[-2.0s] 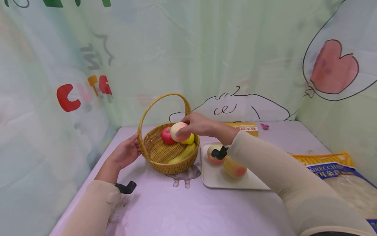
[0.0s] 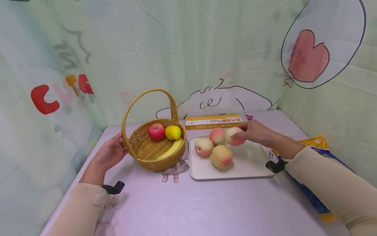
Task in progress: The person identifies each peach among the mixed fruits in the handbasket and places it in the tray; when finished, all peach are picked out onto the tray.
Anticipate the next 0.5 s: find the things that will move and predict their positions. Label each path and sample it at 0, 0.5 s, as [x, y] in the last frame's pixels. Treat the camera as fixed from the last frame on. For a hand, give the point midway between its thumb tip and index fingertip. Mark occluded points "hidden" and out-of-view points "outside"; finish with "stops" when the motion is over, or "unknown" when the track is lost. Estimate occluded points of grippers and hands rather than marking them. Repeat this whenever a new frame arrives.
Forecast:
right hand: [240, 135] [239, 143]

